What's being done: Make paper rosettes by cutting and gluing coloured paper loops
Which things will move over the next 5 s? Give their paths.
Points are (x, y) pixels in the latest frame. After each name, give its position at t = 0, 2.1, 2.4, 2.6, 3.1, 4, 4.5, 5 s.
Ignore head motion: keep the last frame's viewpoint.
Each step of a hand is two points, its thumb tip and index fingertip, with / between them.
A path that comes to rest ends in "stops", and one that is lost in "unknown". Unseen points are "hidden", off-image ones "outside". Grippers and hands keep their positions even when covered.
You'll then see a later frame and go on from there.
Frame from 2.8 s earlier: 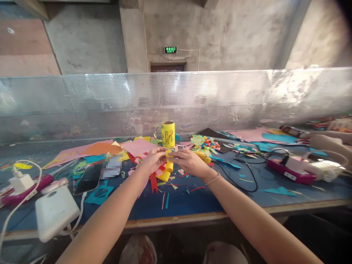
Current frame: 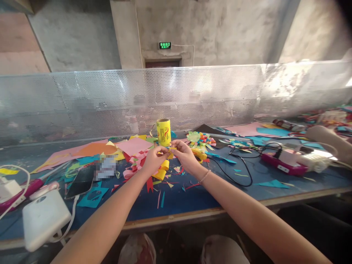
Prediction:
yellow paper loop: (169, 153) (164, 145) (164, 146) (163, 145) (163, 146) (160, 145) stops
yellow hot glue gun: (199, 154) hidden (191, 144) (188, 137) (184, 138) stops
left hand: (171, 153)/(169, 153) (164, 147)/(162, 149) (164, 148)/(161, 151) (163, 147)/(160, 151) (163, 148)/(161, 153) (160, 145)/(159, 149) (158, 144)/(157, 145) (157, 144)/(157, 145)

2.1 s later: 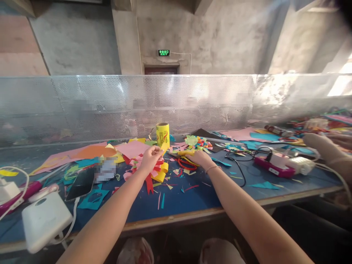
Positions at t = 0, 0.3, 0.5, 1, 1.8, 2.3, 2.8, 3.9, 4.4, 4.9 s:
yellow paper loop: (164, 148) (164, 149) (163, 148) (163, 149) (160, 148) (159, 148) (159, 149) (159, 149) (157, 147) (156, 145)
yellow hot glue gun: hidden (189, 147) (187, 140) (183, 141) (182, 141) (183, 142) (181, 142) (178, 143) (183, 140) (202, 147)
left hand: (164, 150)/(162, 152) (164, 151)/(161, 153) (163, 150)/(160, 154) (163, 151)/(161, 156) (160, 148)/(159, 152) (158, 147)/(157, 148) stops

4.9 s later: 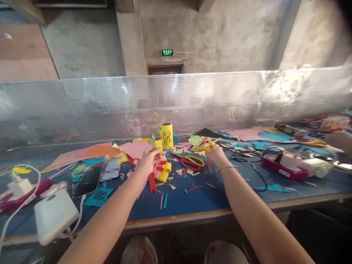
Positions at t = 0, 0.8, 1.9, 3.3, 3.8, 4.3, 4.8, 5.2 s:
pink, red and yellow paper rosette: (153, 169) (153, 169) (150, 170) (148, 179) (147, 160) (136, 136) (150, 137) (152, 139)
yellow paper loop: (159, 145) (157, 143) (167, 146) (162, 145) (180, 133) (156, 150) (159, 150) (160, 152)
left hand: (162, 149)/(158, 149) (160, 148)/(157, 147) (146, 158)/(140, 158) (140, 148)/(138, 143) (138, 154)/(141, 142) (126, 136)/(126, 136) (138, 137)/(140, 136) (141, 139)/(141, 138)
right hand: (206, 152)/(212, 147) (159, 145)/(162, 147) (168, 146)/(170, 148) (164, 145)/(165, 147) (182, 135)/(183, 136) (159, 149)/(161, 151) (159, 147)/(162, 149) (161, 148)/(164, 145)

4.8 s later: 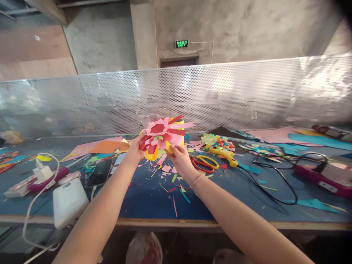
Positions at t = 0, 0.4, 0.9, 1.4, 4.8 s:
left hand: (147, 133)/(149, 132) (150, 135)/(150, 134) (149, 134)/(143, 129) (149, 135)/(141, 123) unknown
right hand: (169, 145)/(172, 147) (171, 145)/(175, 143) (170, 151)/(173, 143) (178, 143)/(173, 142) (242, 161)/(244, 169)

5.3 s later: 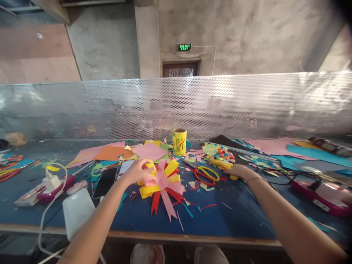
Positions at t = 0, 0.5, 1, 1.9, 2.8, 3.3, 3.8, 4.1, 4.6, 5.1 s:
yellow hot glue gun: (226, 159) (227, 151) (180, 185) (164, 186) (166, 188) (180, 179) (182, 157) (184, 162) (189, 161) (190, 160)
left hand: (152, 168)/(151, 165) (146, 178)/(149, 175) (151, 175)/(154, 175) (151, 165)/(154, 169) (150, 166)/(152, 171) (153, 182)/(153, 185) unknown

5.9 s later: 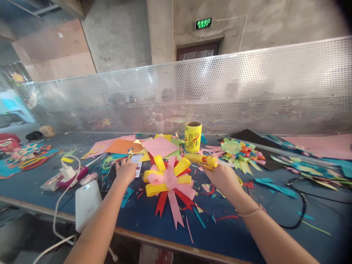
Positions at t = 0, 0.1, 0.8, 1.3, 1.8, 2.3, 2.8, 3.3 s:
yellow hot glue gun: (202, 161) (202, 160) (202, 162) (201, 164) (196, 164) (190, 166) (185, 167) (186, 167)
left hand: (132, 169)/(137, 166) (132, 168)/(137, 165) (142, 161)/(149, 155) (159, 162)/(164, 160) (176, 162)/(169, 157) (167, 163)/(170, 156) stops
right hand: (203, 164)/(206, 164) (203, 164)/(207, 164) (203, 165)/(206, 167) (202, 169)/(206, 172) (200, 169)/(199, 166) (197, 172)/(195, 167) (194, 174)/(192, 171) (195, 174)/(195, 172)

